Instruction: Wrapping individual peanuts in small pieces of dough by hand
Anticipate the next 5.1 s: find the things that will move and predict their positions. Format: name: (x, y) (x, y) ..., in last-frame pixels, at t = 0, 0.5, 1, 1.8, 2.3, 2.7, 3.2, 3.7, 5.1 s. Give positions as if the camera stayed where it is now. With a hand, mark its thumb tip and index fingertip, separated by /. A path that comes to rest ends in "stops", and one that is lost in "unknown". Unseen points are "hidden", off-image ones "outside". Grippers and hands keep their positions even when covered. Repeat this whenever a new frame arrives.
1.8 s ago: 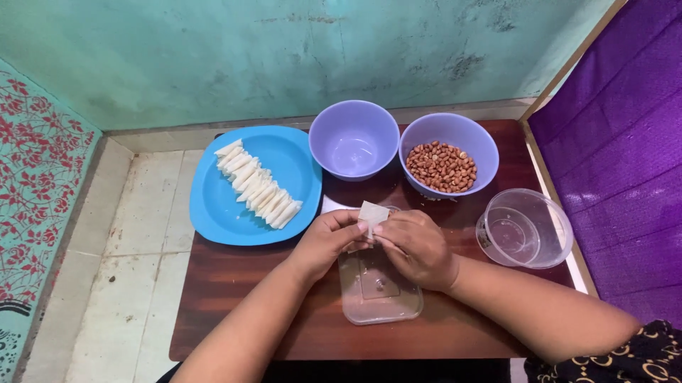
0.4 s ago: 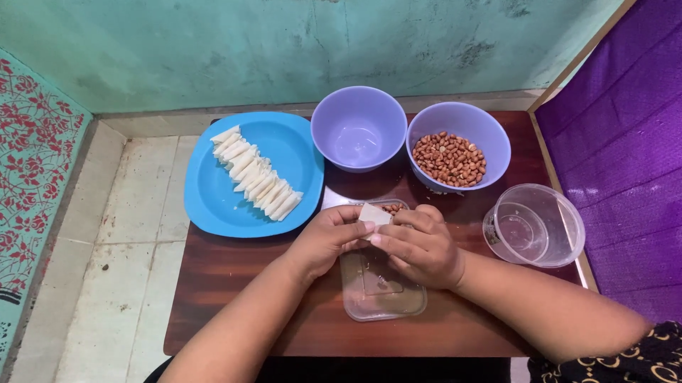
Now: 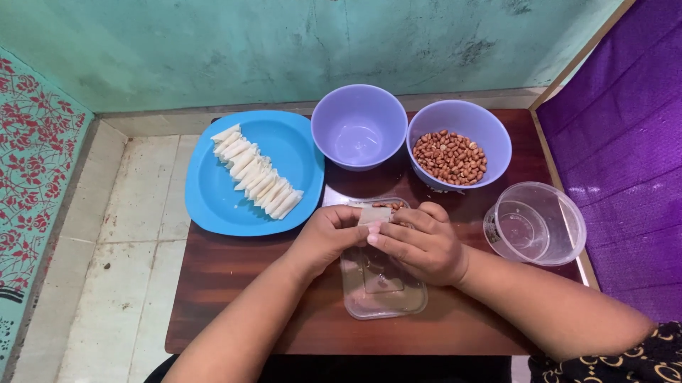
small white dough wrapper: (374, 217) (370, 218) (373, 219) (374, 224) (372, 225) (371, 230) stops
right hand: (384, 247)/(370, 241) (387, 240)/(374, 234) (384, 237)/(379, 228) (382, 231)/(385, 229) (379, 236)/(381, 232) (381, 235)/(378, 233) (384, 231)/(384, 231) (386, 230)/(385, 223) (383, 231)/(381, 226)

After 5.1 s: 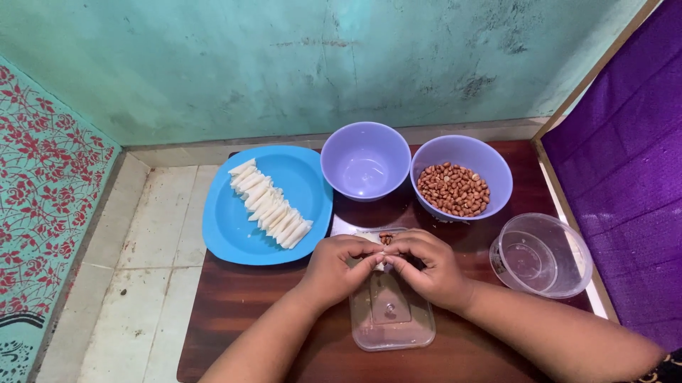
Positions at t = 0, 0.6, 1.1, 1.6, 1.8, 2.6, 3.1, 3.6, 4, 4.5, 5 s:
left hand: (378, 258)/(382, 250) (378, 259)/(382, 252) (376, 261)/(379, 251) (376, 260)/(379, 250) (374, 262)/(378, 250) (365, 253)/(372, 244) (255, 199)/(254, 192) (260, 201)/(261, 193) (265, 202)/(268, 197) (250, 192)/(253, 183) (354, 249)/(352, 238)
right hand: (388, 258)/(386, 253) (389, 257)/(386, 256) (392, 264)/(386, 255) (392, 263)/(386, 254) (394, 264)/(387, 253) (392, 264)/(388, 239) (387, 260)/(384, 237) (385, 260)/(383, 238) (385, 261)/(380, 240) (384, 261)/(381, 240) (382, 256)/(382, 246)

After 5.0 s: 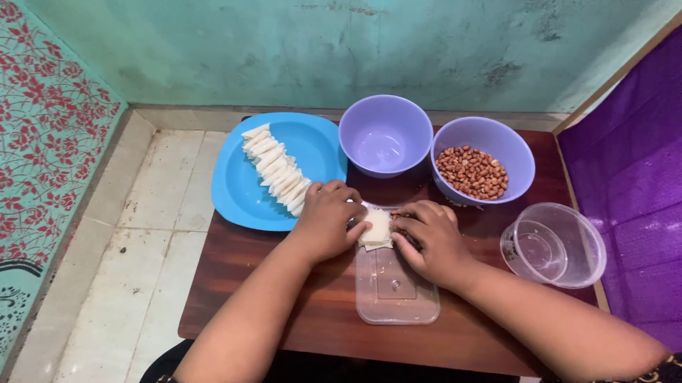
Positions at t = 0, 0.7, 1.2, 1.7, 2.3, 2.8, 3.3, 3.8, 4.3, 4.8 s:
square white dough wrapper: (376, 224) (376, 224) (376, 224) (377, 225) (382, 223) (394, 224) (388, 202) (402, 209) (395, 210) (403, 221)
left hand: (365, 225)/(364, 215) (366, 225)/(364, 221) (367, 215)/(370, 205) (368, 223)/(383, 196) (379, 220)/(374, 172) (396, 243)/(395, 219) (385, 197)/(391, 188) (399, 202)/(401, 193) (396, 214)/(396, 197) (399, 232)/(403, 205)
right hand: (392, 235)/(394, 225) (387, 237)/(389, 213) (387, 238)/(387, 213) (384, 246)/(384, 228) (395, 235)/(394, 231) (393, 240)/(399, 233) (411, 233)/(406, 227) (397, 251)/(397, 243) (394, 251)/(405, 248) (403, 239)/(408, 235)

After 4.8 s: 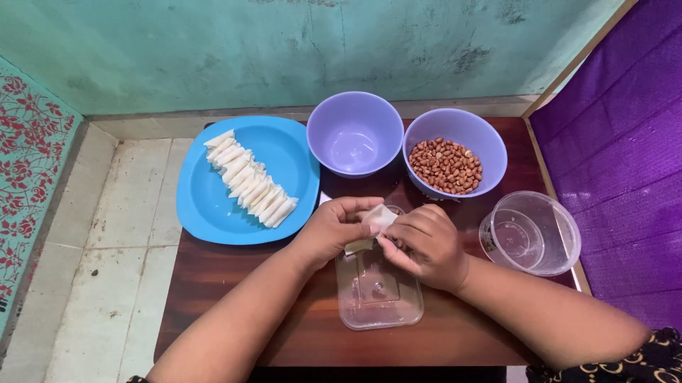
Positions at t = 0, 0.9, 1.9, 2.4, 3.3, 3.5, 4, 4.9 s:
square white dough wrapper: (379, 219) (375, 215) (363, 206) (367, 205) (375, 214) (378, 213) (376, 214) (372, 222)
reddish-brown peanut: hidden hidden hidden (401, 249) (383, 230) (383, 228) hidden hidden
left hand: (377, 230)/(379, 202) (375, 228)/(375, 214) (369, 212)/(369, 206) (370, 216)/(369, 208) (378, 220)/(381, 218) (375, 218)/(378, 215) (380, 231)/(384, 214) (368, 218)/(373, 220)
right hand: (381, 238)/(385, 233) (394, 222)/(389, 219) (406, 247)/(408, 244) (403, 248)/(408, 247) (380, 232)/(381, 226) (383, 229)/(384, 222) (387, 226)/(385, 220) (382, 239)/(379, 232)

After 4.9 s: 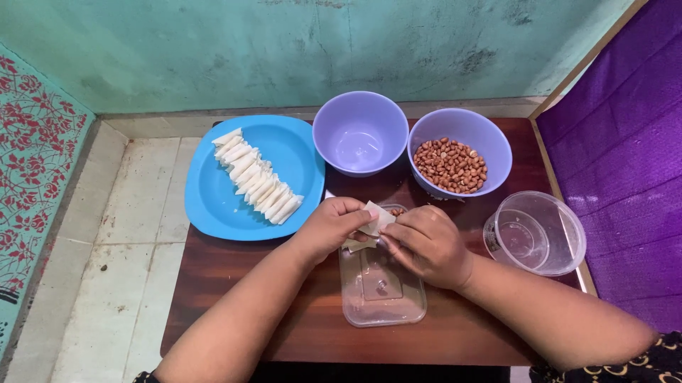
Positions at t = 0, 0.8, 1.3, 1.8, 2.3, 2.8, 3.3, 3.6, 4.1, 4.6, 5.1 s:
left hand: (373, 216)/(378, 217) (369, 233)/(376, 219) (369, 233)/(377, 217) (373, 221)/(382, 212) (372, 231)/(385, 215) (372, 228)/(384, 216) (375, 224)/(378, 216) (382, 233)/(382, 218) (376, 225)/(378, 217) (378, 219)/(382, 216) (377, 234)/(381, 215)
right hand: (387, 236)/(384, 229) (383, 236)/(381, 230) (385, 235)/(385, 231) (381, 239)/(378, 229) (379, 243)/(380, 234) (380, 243)/(377, 235) (385, 236)/(386, 232) (389, 233)/(391, 226) (391, 228)/(394, 220) (386, 234)/(387, 229) (384, 235)/(384, 229)

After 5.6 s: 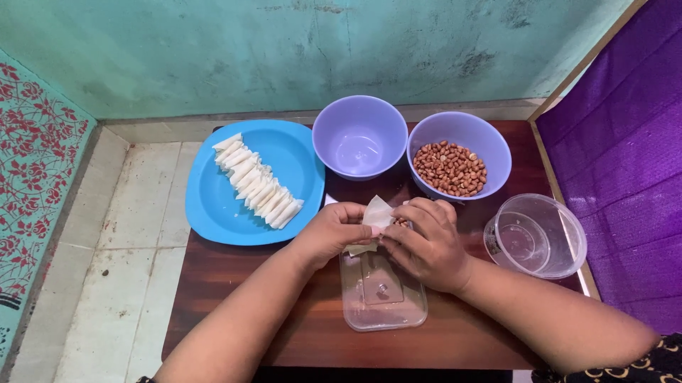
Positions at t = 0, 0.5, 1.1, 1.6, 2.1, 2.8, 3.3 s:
square white dough wrapper: (378, 214) (379, 217) (378, 215) (377, 222) (380, 232) (387, 228) (380, 227)
left hand: (375, 233)/(380, 218) (379, 235)/(382, 226) (377, 234)/(378, 225) (375, 237)/(381, 229) (378, 248)/(386, 231) (372, 230)/(375, 246) (372, 229)/(371, 250)
right hand: (382, 235)/(383, 230) (385, 235)/(384, 232) (384, 236)/(383, 231) (385, 236)/(386, 233) (391, 231)/(393, 223) (382, 240)/(384, 216) (385, 237)/(386, 228)

